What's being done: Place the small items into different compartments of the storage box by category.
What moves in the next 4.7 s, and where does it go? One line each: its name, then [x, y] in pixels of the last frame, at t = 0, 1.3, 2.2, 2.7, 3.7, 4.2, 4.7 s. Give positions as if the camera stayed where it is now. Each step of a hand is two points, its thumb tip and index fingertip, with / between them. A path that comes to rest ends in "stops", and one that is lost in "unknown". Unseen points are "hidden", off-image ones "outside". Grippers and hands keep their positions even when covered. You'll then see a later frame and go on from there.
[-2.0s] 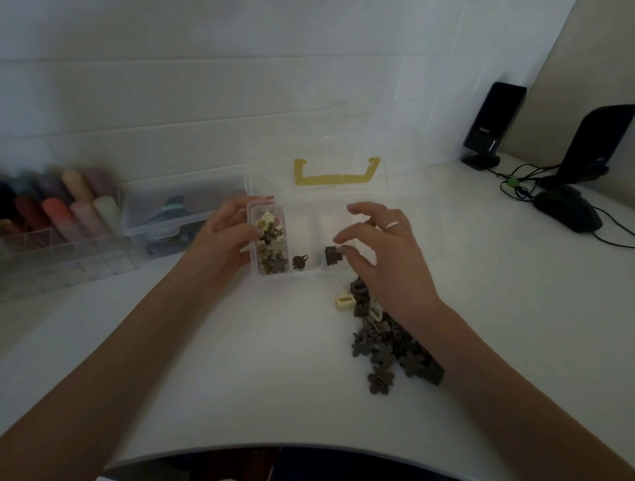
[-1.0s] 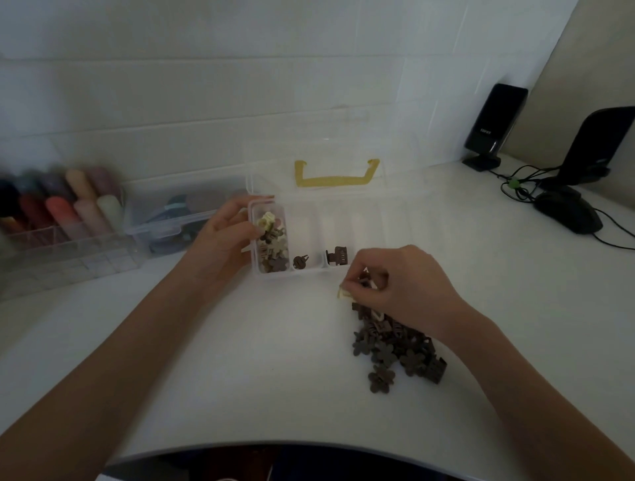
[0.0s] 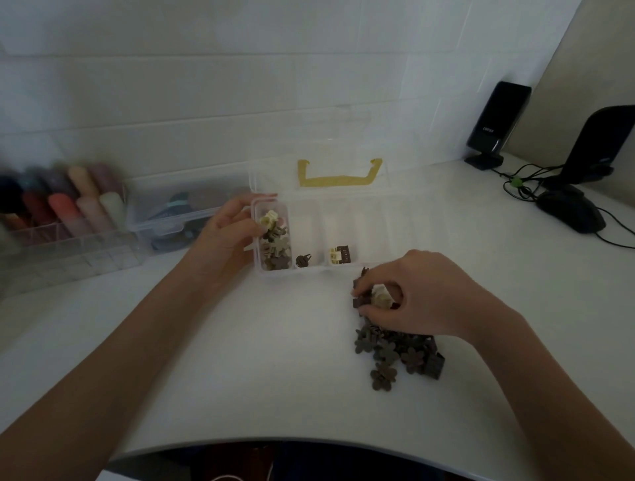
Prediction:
brown square hair clip: [361, 300] [335, 242] stops
brown square hair clip: [361, 286] [361, 286] [361, 286] [356, 291] [334, 258] stops
small dark brown claw clip: hidden hidden hidden hidden [371, 285] [368, 287] [354, 261]
right hand: [359, 304]/[350, 292] [346, 249]/[346, 262] [362, 264]/[367, 274] [358, 280]/[350, 278] [387, 248]/[365, 263] [360, 271]/[361, 275] [355, 263]/[351, 256]

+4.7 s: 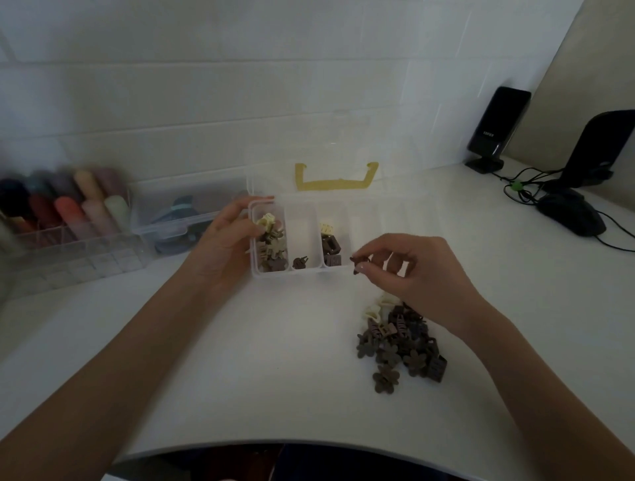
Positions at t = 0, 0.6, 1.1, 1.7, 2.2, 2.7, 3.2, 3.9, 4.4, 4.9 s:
clear compartment box with yellow handle: [338, 218] [350, 220] [346, 222] [326, 214] [330, 216] [348, 224] [350, 223] [342, 223] [328, 217] [327, 216]
small dark brown claw clip: [356, 264] [350, 237] [343, 262] stops
cream openwork hair clip: [388, 300] [388, 300] [388, 300] [388, 300] [371, 277] [368, 248] [367, 244] [373, 262] stops
dark brown openwork hair clip: hidden hidden hidden hidden hidden [409, 296] [409, 296] [409, 296] [407, 299] [398, 289]
left hand: [265, 236]/[273, 203] [271, 243]/[281, 209] [267, 239]/[278, 208] [257, 227]/[262, 200] [256, 230]/[264, 200] [268, 238]/[279, 207] [269, 239]/[279, 208] [260, 236]/[272, 206] [249, 229]/[257, 203] [249, 228]/[258, 203]
right hand: [357, 266]/[353, 259] [357, 250]/[351, 244] [383, 247]/[375, 240] [389, 281]/[377, 286] [372, 272]/[370, 274] [370, 250]/[379, 248] [369, 251]/[367, 219] [386, 239]/[385, 240] [389, 282]/[402, 287] [385, 280]/[393, 285]

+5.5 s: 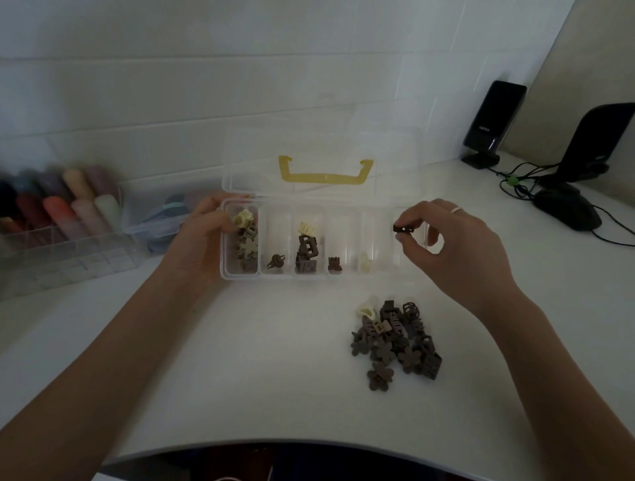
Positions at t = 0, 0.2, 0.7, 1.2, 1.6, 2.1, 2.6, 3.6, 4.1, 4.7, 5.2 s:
dark brown openwork hair clip: [403, 229] [397, 243] [396, 250] [395, 256] stops
dark brown openwork hair clip: [410, 310] [410, 310] [404, 292] [398, 270] [391, 248] [405, 249] stops
brown square hair clip: [388, 307] [388, 307] [388, 307] [388, 307] [388, 307] [388, 307] [388, 307] [373, 297] [315, 223] [315, 235] [315, 235]
right hand: [401, 236]/[397, 227] [404, 237]/[398, 232] [382, 283]/[394, 290] [377, 303]/[400, 306] [385, 243]/[393, 249] [401, 232]/[409, 212] [360, 296]/[370, 288] [366, 290]/[373, 287] [317, 218]/[325, 219] [353, 252]/[344, 245] [352, 311]/[334, 298]

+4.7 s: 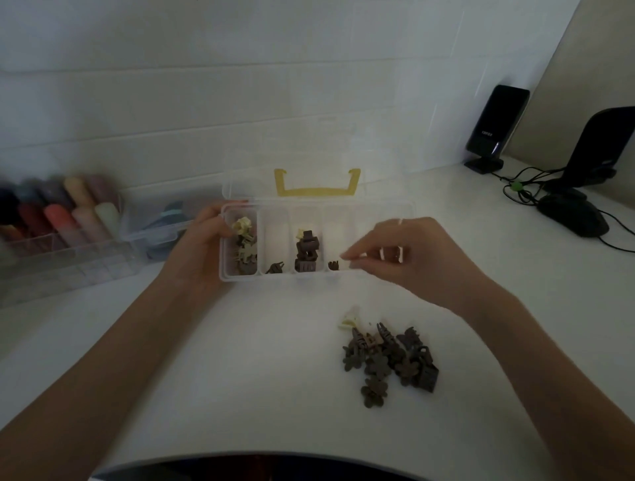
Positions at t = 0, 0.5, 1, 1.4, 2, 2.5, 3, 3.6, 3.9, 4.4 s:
cream openwork hair clip: [349, 320] [349, 318] [364, 250] [378, 237] [366, 270] stops
brown bunny-ear hair clip: [357, 338] [357, 338] [357, 338] [357, 338] [357, 338] [357, 338] [345, 330] [360, 244] [348, 254] [352, 256]
right hand: [348, 261]/[338, 253] [348, 319]/[330, 307] [357, 259]/[353, 235] [374, 244]/[384, 237] [380, 258]/[364, 256] [353, 330]/[331, 324] [337, 329]/[345, 322] [370, 246]/[356, 240] [355, 259]/[345, 250] [349, 257]/[349, 254]

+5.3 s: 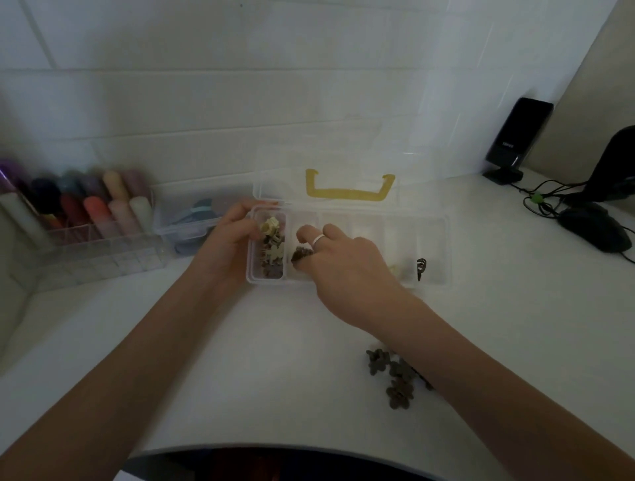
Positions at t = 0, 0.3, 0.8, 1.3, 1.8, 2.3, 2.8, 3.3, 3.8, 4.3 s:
clear compartment box with yellow handle: [349, 222] [350, 219] [350, 227] [350, 228] [391, 228] [347, 220] [348, 229] [348, 226] [350, 226] [354, 229]
grey flower hair clip: [378, 360] [378, 360] [378, 360] [373, 352] [289, 225] [278, 240] stops
tan claw hair clip: [396, 341] [396, 341] [396, 341] [396, 341] [396, 341] [396, 341] [395, 338] [372, 312] [398, 247] [403, 240]
right hand: [322, 261]/[298, 258] [348, 259]/[304, 248] [381, 342]/[359, 325] [364, 357]/[348, 342] [292, 230]/[297, 225] [336, 249]/[329, 244] [391, 343]/[384, 328] [371, 325]/[371, 301] [389, 254]/[410, 245] [407, 245]/[398, 237]

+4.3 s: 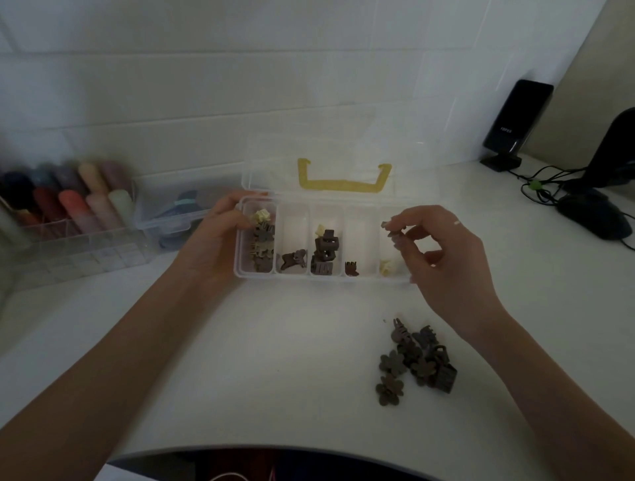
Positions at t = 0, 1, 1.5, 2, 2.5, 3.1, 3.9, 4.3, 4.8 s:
clear compartment box with yellow handle: [342, 219] [342, 202] [341, 218] [341, 219] [341, 219] [341, 214] [340, 219] [340, 218] [367, 216]
tan claw hair clip: [393, 230] [292, 260] stops
brown flower hair clip: [389, 391] [389, 391] [389, 391] [376, 349] [317, 277] [263, 255] stops
grey flower hair clip: [392, 363] [392, 363] [392, 363] [392, 363] [392, 363] [392, 363] [374, 330] [347, 294] [251, 213]
right hand: [397, 235]/[388, 227] [303, 254]/[294, 250] [391, 348]/[364, 328] [371, 351]/[356, 335] [316, 285]/[320, 271] [320, 255]/[310, 252] [375, 326]/[367, 321] [355, 289]/[351, 284] [263, 222]/[267, 218]

